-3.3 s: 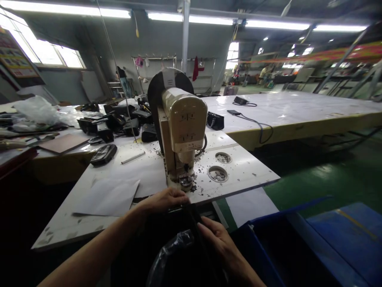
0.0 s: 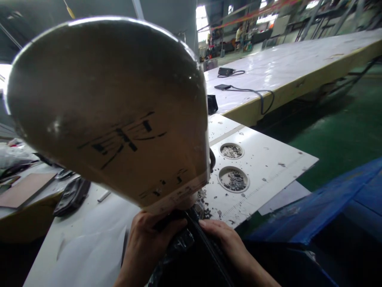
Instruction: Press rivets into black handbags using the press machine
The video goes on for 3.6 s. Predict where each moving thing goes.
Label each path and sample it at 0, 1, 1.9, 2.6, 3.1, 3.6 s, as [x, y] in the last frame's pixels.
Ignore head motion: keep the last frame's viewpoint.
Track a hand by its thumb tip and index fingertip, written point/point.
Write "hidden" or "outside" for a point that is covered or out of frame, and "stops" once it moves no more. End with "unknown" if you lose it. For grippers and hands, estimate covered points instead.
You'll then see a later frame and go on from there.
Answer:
black textured handbag: [192, 257] [189, 283] hidden hidden outside outside
left hand: [182, 219]/[182, 212] [181, 234]/[181, 225] unknown
right hand: [200, 220]/[197, 235] [200, 232]/[201, 247] unknown

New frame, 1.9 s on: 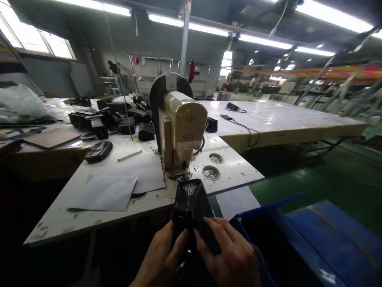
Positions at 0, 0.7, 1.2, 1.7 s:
black textured handbag: [192, 223] [197, 233] [204, 233] [210, 230]
left hand: [185, 232]/[188, 215] [185, 210]/[187, 219] [186, 207]/[191, 213] unknown
right hand: [200, 232]/[202, 222] [193, 244]/[188, 223] [232, 209]/[231, 192] [224, 221]/[218, 204]

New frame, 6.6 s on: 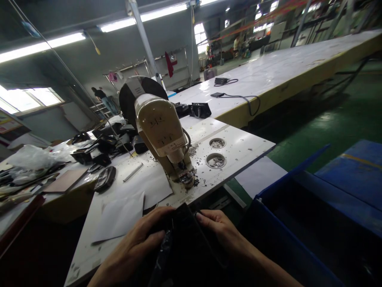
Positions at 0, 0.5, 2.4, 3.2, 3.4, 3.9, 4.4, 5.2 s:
black textured handbag: [188, 249] [187, 226] [185, 187] stops
left hand: [164, 233]/[171, 211] [187, 250]/[177, 189] [181, 175]/[182, 173] [178, 174]/[177, 172] stops
right hand: [197, 214]/[194, 228] [192, 196]/[190, 208] unknown

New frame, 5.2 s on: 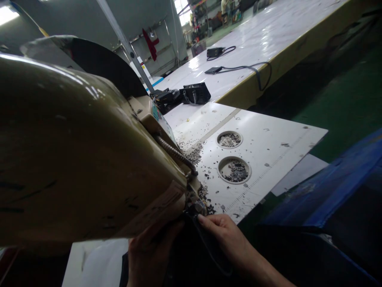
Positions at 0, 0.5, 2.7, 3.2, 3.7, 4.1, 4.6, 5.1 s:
black textured handbag: [190, 255] [190, 254] hidden hidden hidden outside outside [192, 286]

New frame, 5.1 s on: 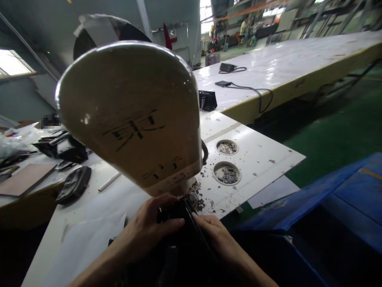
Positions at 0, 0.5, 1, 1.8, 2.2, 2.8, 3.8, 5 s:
black textured handbag: [182, 254] [180, 241] [179, 236] [179, 231] stops
left hand: [180, 219]/[174, 200] [180, 212]/[172, 200] [179, 210]/[174, 197] [181, 205]/[176, 194] [182, 205]/[174, 192] [182, 204]/[174, 189] [182, 204]/[175, 190] [182, 205]/[176, 192]
right hand: [193, 215]/[193, 237] [197, 212]/[197, 239] [197, 209]/[197, 236] [200, 205]/[192, 229] [198, 205]/[195, 231] stops

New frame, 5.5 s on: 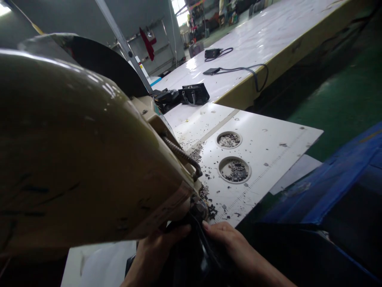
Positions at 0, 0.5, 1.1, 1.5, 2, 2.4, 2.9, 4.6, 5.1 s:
black textured handbag: [189, 259] [190, 278] outside hidden hidden outside hidden outside outside
left hand: [187, 224]/[179, 210] [188, 233]/[179, 225] unknown

